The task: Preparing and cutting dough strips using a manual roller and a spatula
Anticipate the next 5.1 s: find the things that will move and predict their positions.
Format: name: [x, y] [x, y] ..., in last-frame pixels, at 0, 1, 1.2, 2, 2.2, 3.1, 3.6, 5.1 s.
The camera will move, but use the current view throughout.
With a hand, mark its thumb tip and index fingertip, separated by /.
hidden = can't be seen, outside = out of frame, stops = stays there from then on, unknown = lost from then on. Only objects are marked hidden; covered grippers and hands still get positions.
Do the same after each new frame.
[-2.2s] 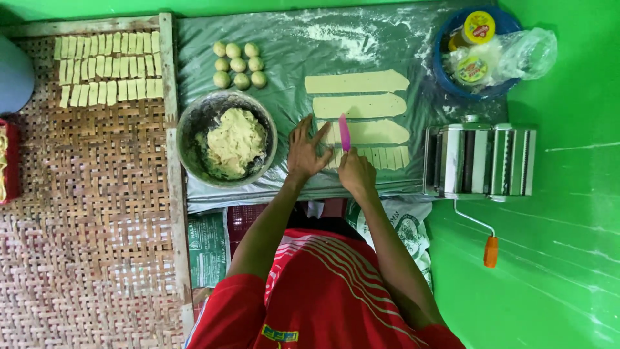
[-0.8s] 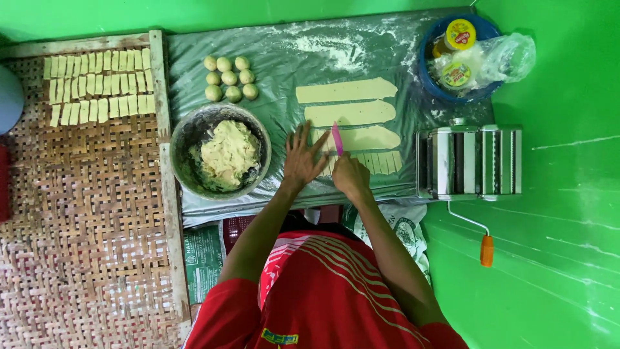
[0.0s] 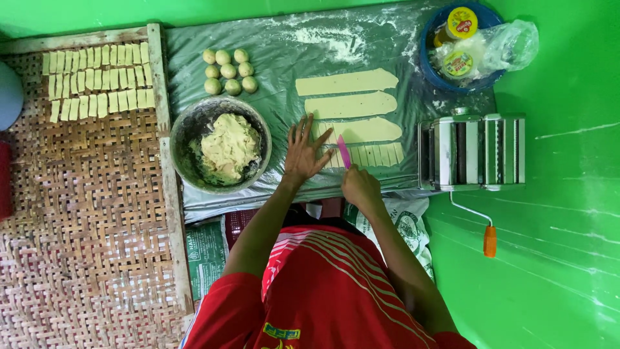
pink plastic spatula: [345, 156] [347, 134] [346, 135] [348, 135] [346, 132] [347, 148] [349, 149] [352, 133]
left hand: [333, 150]/[332, 130] [330, 151]/[328, 131] [330, 151]/[328, 131] [324, 139]/[329, 125] [334, 140]/[339, 127] [339, 136]/[335, 120] [330, 136]/[328, 119] [341, 135]/[343, 121]
right hand: [346, 174]/[350, 177] [347, 152]/[351, 156] [347, 151]/[350, 156] [349, 152]/[351, 158] [346, 150]/[350, 155] [349, 164]/[352, 169] [350, 169]/[352, 173] [352, 148]/[356, 153]

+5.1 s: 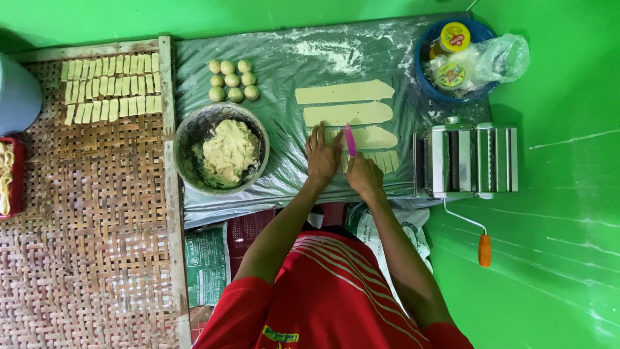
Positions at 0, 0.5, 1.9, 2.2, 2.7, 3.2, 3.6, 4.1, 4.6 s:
pink plastic spatula: [351, 143] [349, 147] [352, 155] [355, 157] [361, 143] stops
right hand: [350, 158]/[354, 164] [350, 162]/[353, 168] [351, 170]/[355, 176] [354, 172]/[357, 179] [359, 159]/[362, 165] stops

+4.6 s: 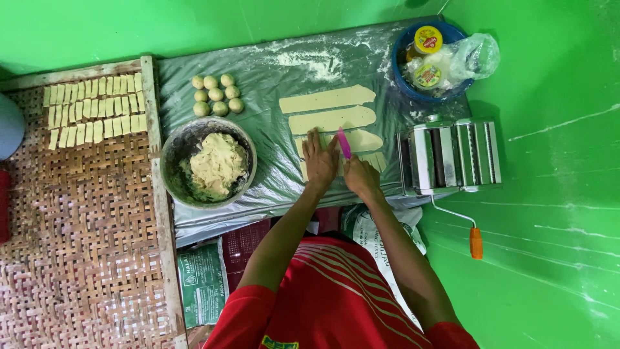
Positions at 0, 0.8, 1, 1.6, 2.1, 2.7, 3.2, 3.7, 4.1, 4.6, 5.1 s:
pink plastic spatula: [345, 146] [351, 162] [348, 153] [353, 161] [353, 156] [352, 146] [349, 146] [354, 155] [357, 163] [354, 147] [361, 143]
right hand: [348, 159]/[351, 165] [352, 176]/[356, 183] [350, 169]/[353, 176] [355, 178]/[360, 182] [354, 170]/[358, 179] [354, 160]/[357, 167] [352, 159]/[356, 165] [356, 170]/[360, 177] [359, 178]/[364, 186] [356, 161]/[359, 168] [361, 156]/[364, 164]

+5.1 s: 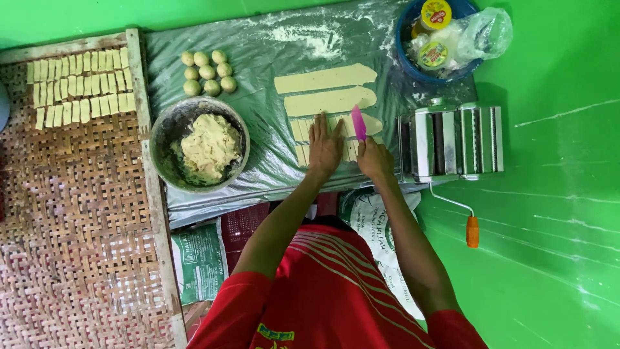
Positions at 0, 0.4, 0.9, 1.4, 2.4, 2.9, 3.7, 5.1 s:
pink plastic spatula: [359, 127] [355, 128] [359, 138] [361, 146] [357, 130] [364, 127] [363, 130] [366, 131]
left hand: [343, 138]/[342, 121] [346, 137]/[348, 119] [346, 137]/[348, 119] [344, 137]/[345, 120] [336, 146]/[332, 127] [352, 145]/[353, 128] [357, 142]/[357, 121] [343, 146]/[342, 124]
right hand: [359, 141]/[362, 149] [357, 141]/[360, 149] [360, 153]/[364, 163] [362, 162]/[368, 168] [356, 147]/[360, 155] [365, 142]/[370, 151] [364, 147]/[368, 154] [366, 148]/[371, 156]

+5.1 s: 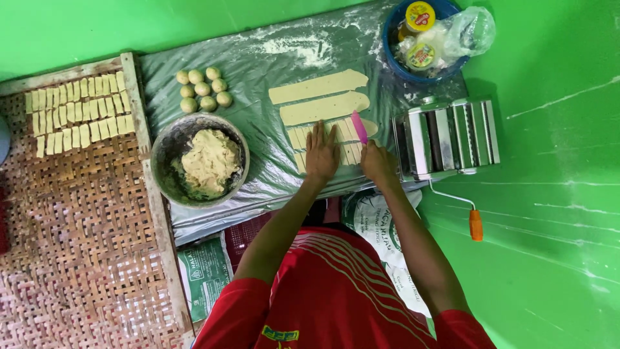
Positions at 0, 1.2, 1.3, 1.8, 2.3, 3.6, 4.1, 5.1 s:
pink plastic spatula: [359, 130] [367, 130] [365, 129] [367, 136] [372, 148] [396, 129] [395, 138] [392, 153]
left hand: [339, 146]/[335, 125] [361, 149]/[362, 129] [364, 152]/[362, 130] [366, 152]/[361, 129] [365, 152]/[361, 130] [365, 161]/[369, 139] [361, 156]/[369, 139] [368, 133]/[370, 126]
right hand: [361, 146]/[366, 154] [368, 144]/[372, 153] [368, 143]/[371, 153] [369, 151]/[374, 160] [379, 170]/[378, 173] [389, 148]/[390, 158] [388, 153]/[391, 161] [386, 167]/[387, 181]

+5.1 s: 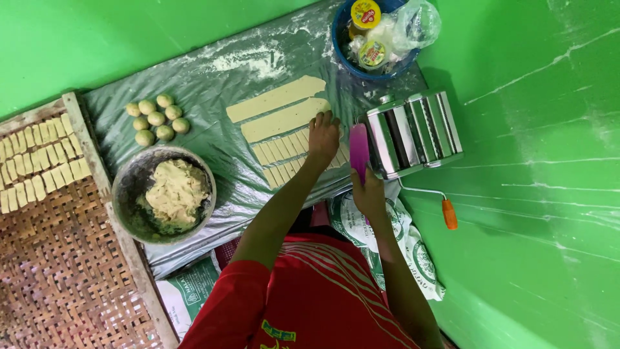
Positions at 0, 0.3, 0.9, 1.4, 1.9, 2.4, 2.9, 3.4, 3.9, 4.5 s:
pink plastic spatula: [359, 154] [363, 161] [322, 170] [265, 183] [233, 178] [234, 176] [221, 174] [245, 174] [246, 156] [237, 144]
small dough end piece: [334, 123] [344, 122] [275, 178] hidden hidden hidden hidden hidden hidden hidden
left hand: [336, 132]/[337, 125] [340, 120]/[338, 121] [279, 178]/[285, 170] [175, 218]/[181, 223] [176, 192]/[173, 187] [178, 189]/[168, 190] [184, 186]/[182, 188] [174, 187]/[164, 181] [178, 184]/[173, 175] [217, 173]/[217, 161]
right hand: [356, 170]/[358, 183] [357, 176]/[360, 191] [318, 190]/[322, 202] [270, 201]/[274, 209] [234, 199]/[241, 204] [235, 196]/[241, 203] [225, 196]/[232, 202] [247, 195]/[254, 202] [243, 176]/[255, 175] [239, 168]/[248, 164]

